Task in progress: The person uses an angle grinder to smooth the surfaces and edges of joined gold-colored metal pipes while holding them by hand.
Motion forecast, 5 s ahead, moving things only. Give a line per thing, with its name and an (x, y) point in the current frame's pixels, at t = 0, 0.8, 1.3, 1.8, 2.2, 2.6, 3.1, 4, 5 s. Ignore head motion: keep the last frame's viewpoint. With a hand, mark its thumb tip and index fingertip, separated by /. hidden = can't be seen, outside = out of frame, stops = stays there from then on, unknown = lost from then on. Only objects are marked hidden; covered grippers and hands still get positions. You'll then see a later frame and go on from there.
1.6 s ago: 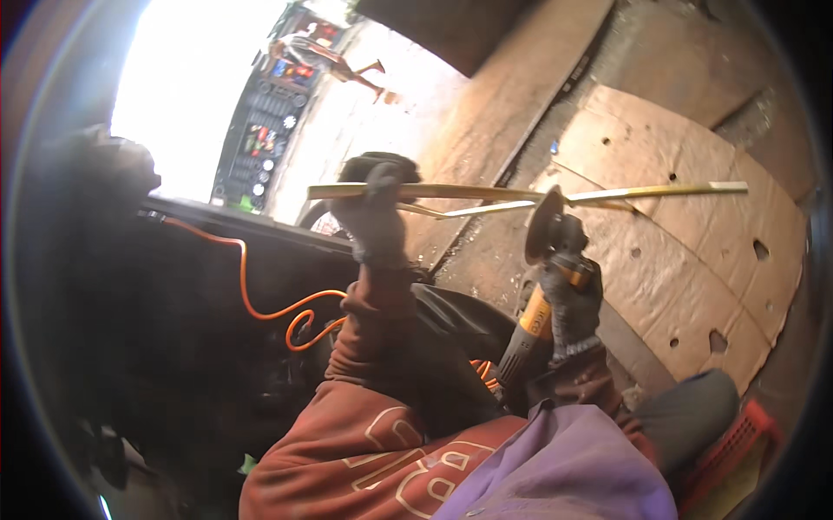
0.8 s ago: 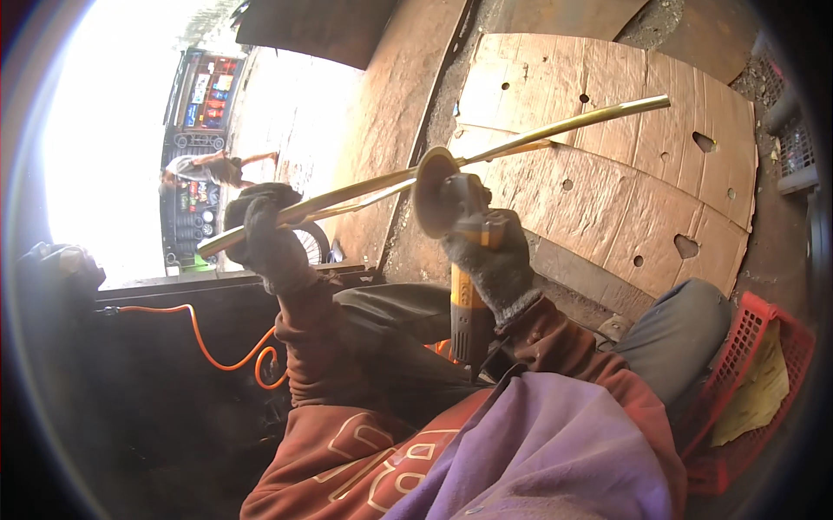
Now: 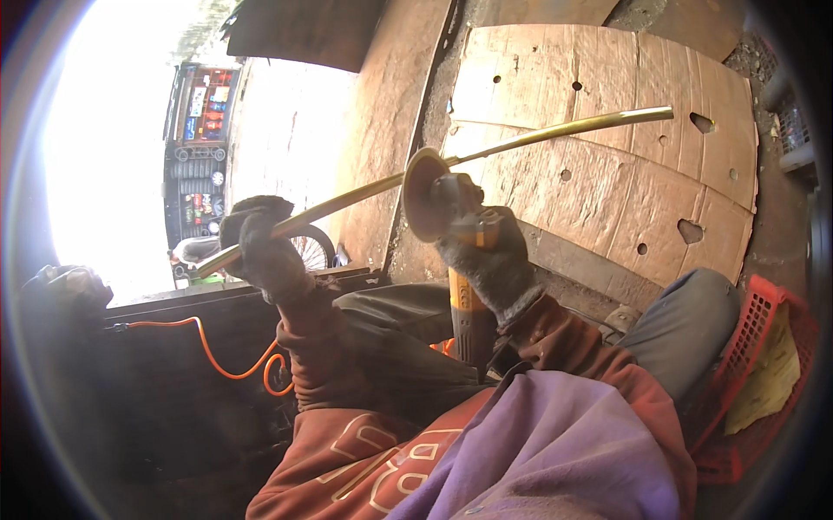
orange and gray angle grinder: (466, 257) (465, 262) (473, 262) (471, 261) (465, 263) (472, 266) (465, 270) (444, 287) (513, 273)
left hand: (257, 222)/(265, 218) (261, 222)/(266, 218) (252, 228)/(262, 207) (259, 229)/(262, 208) (267, 224)/(262, 216) (262, 231)/(252, 209) (266, 239)/(264, 216) (268, 234)/(268, 213) (259, 172)/(247, 139)
right hand: (438, 243)/(460, 219) (444, 246)/(464, 230) (449, 245)/(464, 233) (449, 243)/(471, 224) (440, 250)/(459, 233) (452, 248)/(473, 231) (442, 251)/(463, 235) (418, 274)/(426, 260) (522, 211)/(518, 188)

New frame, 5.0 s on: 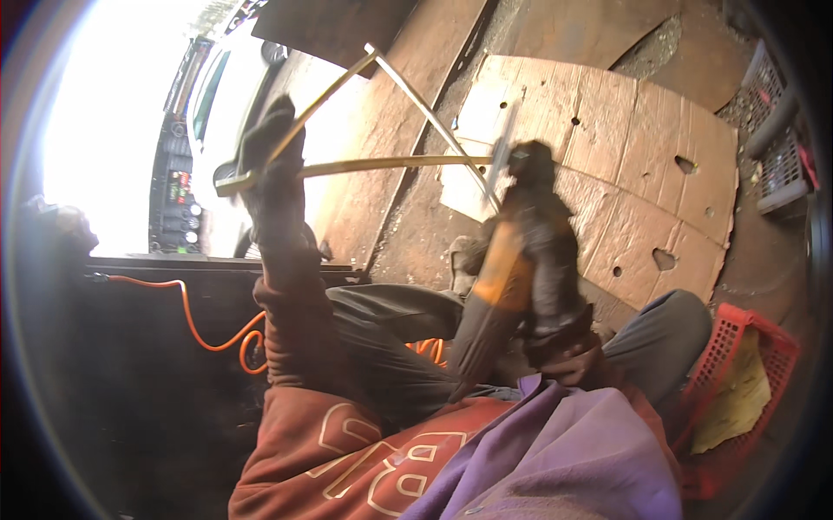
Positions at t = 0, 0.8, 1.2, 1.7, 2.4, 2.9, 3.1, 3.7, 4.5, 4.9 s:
joined gold metal pipe frame: (466, 160) (462, 147) (458, 155) (459, 151) (454, 174) (456, 174) (456, 174) (462, 173) (477, 165) (474, 167)
orange and gray angle grinder: (505, 266) (633, 230) (570, 277) (518, 272) (459, 260) (447, 255) (449, 269) (448, 261) (459, 262) (470, 259)
left hand: (293, 142)/(285, 112) (319, 68)/(328, 21) (303, 103)/(297, 79) (298, 99)/(285, 82) (271, 183)/(278, 169) (268, 183)/(275, 168) (266, 183)/(273, 169) (259, 183)/(275, 158) (263, 172)/(289, 153) (266, 181)/(288, 166)
right hand: (520, 212)/(516, 196) (652, 182)/(628, 197) (558, 264)/(562, 235) (494, 267)/(512, 245) (439, 245)/(463, 229) (426, 239)/(451, 225) (429, 250)/(453, 235) (426, 250)/(452, 233) (434, 255)/(459, 231) (448, 250)/(470, 231)

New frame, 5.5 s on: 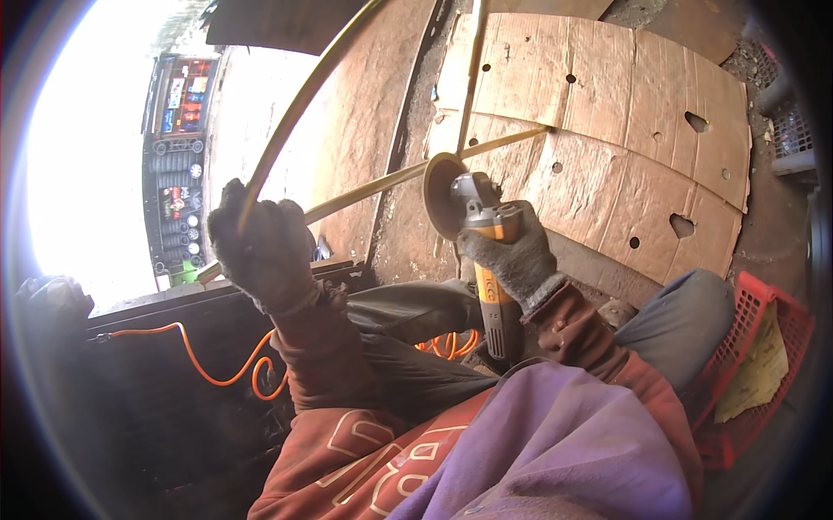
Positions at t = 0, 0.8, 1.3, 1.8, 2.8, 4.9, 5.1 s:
joined gold metal pipe frame: (461, 152) (448, 148) (408, 142) (394, 179) (429, 152) (452, 151) (452, 152)
orange and gray angle grinder: (487, 251) (487, 244) (513, 231) (522, 203) (496, 239) (433, 268) (461, 258)
left hand: (232, 223)/(243, 200) (217, 215)/(235, 185) (235, 142)/(235, 115) (214, 174)/(230, 149) (221, 178)/(232, 153) (232, 193)/(249, 177) (236, 190)/(245, 179)
right hand: (464, 237)/(488, 215) (464, 233)/(487, 214) (493, 245)/(525, 199) (499, 216)/(527, 169) (472, 230)/(490, 210) (411, 248)/(424, 231) (437, 232)/(450, 221)

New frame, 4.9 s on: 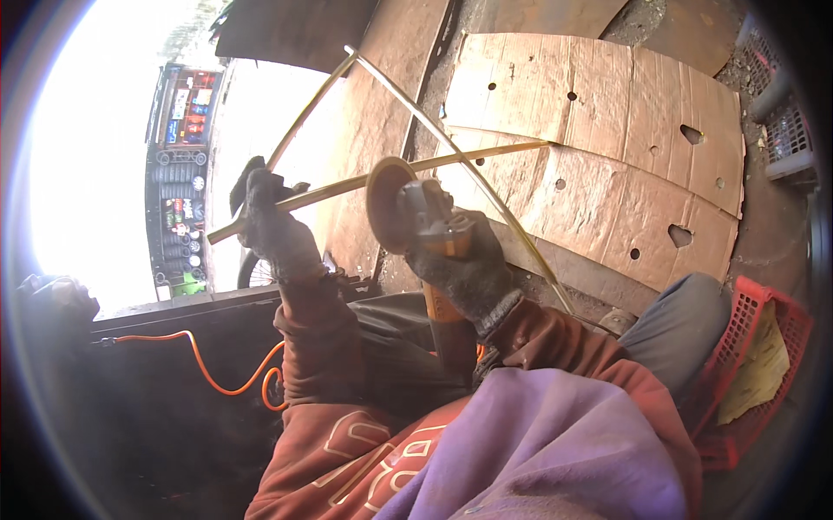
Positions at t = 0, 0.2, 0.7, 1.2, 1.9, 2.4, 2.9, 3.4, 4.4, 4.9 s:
joined gold metal pipe frame: (462, 156) (462, 157) (473, 155) (474, 149) (471, 138) (467, 138) (497, 85) (543, 74) (468, 133) (465, 181)
orange and gray angle grinder: (441, 264) (468, 256) (460, 245) (459, 261) (453, 238) (457, 247) (651, 237) (678, 240) (642, 244) (520, 286)
left hand: (253, 178)/(270, 167) (257, 176)/(266, 168) (268, 176)/(279, 173) (258, 172)/(271, 174) (265, 167)/(265, 161) (267, 166)/(271, 164) (377, 99)/(384, 96) outside (209, 62)/(235, 57) (184, 219)/(206, 156)
right hand: (421, 243)/(434, 228) (445, 231)/(457, 222) (433, 237)/(459, 214) (433, 251)/(457, 219) (432, 230)/(452, 203) (437, 231)/(451, 226) (677, 193)/(656, 187) (714, 206)/(688, 194) (648, 205)/(646, 192) (502, 281)/(518, 249)

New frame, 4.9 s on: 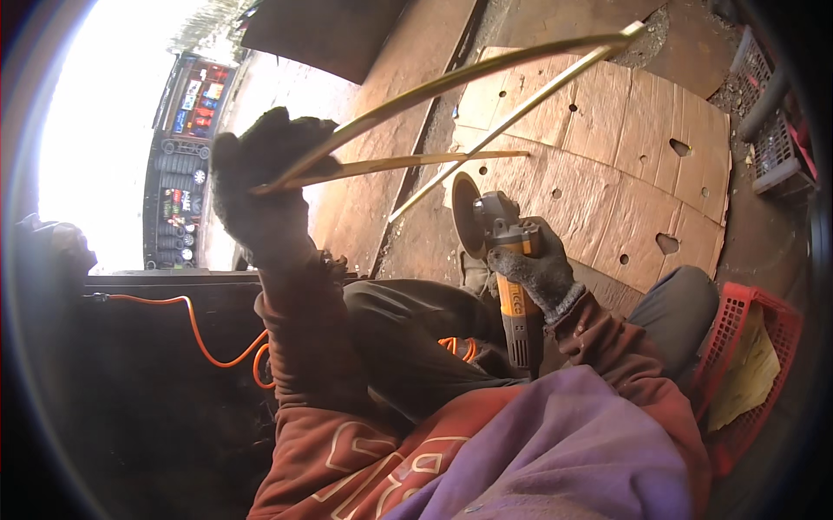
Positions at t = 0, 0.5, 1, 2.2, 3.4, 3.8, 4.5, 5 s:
joined gold metal pipe frame: (465, 156) (452, 131) (447, 143) (440, 165) (439, 156) (429, 161) (429, 160) (424, 156)
orange and gray angle grinder: (510, 266) (519, 263) (526, 268) (450, 243) (473, 250) (454, 247) (451, 243) (480, 244)
left hand: (244, 154)/(267, 114) (234, 72)/(254, 56) (215, 132)/(238, 95) (218, 218)/(251, 190) (273, 172)/(285, 156) (269, 198)/(279, 175) (272, 210)/(288, 193) (313, 217)/(297, 207)
right hand: (494, 259)/(510, 235) (503, 255)/(520, 235) (512, 259)/(522, 242) (429, 233)/(451, 217) (450, 244)/(471, 224) (434, 236)/(456, 220) (429, 236)/(451, 218) (457, 224)/(473, 215)

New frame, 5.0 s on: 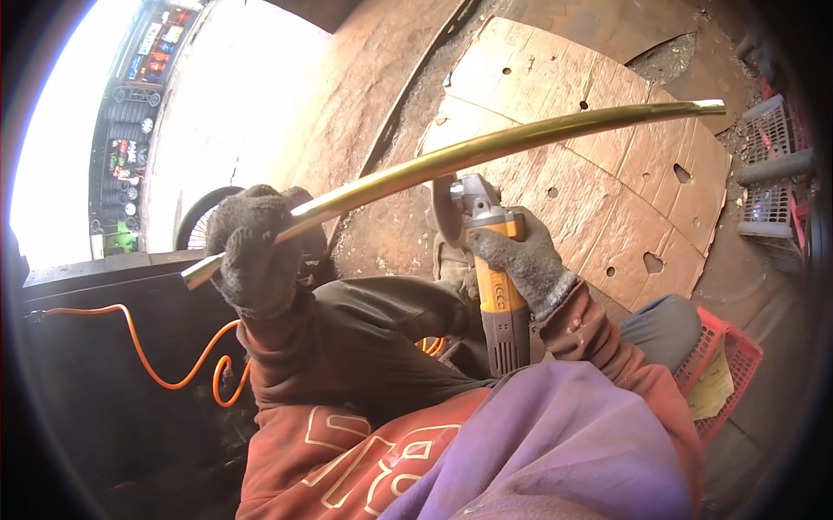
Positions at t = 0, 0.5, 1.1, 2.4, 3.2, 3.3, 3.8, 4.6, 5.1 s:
joined gold metal pipe frame: (462, 153) (462, 156) (465, 145) (446, 152) (440, 150) (437, 152) (446, 148) (460, 152) (468, 152)
orange and gray angle grinder: (495, 260) (503, 256) (497, 250) (424, 253) (430, 240) (411, 254) (437, 247) (444, 253) (459, 257)
left hand: (291, 218)/(269, 207) (291, 221)/(275, 205) (288, 219)/(273, 201) (246, 174)/(241, 147) (249, 171)/(239, 152) (251, 172)/(239, 154) (247, 167)/(239, 147) (256, 188)/(255, 159) (294, 180)/(265, 175)
right hand: (473, 235)/(487, 221) (483, 229)/(490, 220) (478, 226)/(486, 216) (403, 247)/(426, 218) (407, 229)/(424, 205) (392, 248)/(410, 218) (415, 234)/(435, 209) (420, 244)/(439, 219) (433, 247)/(452, 225)

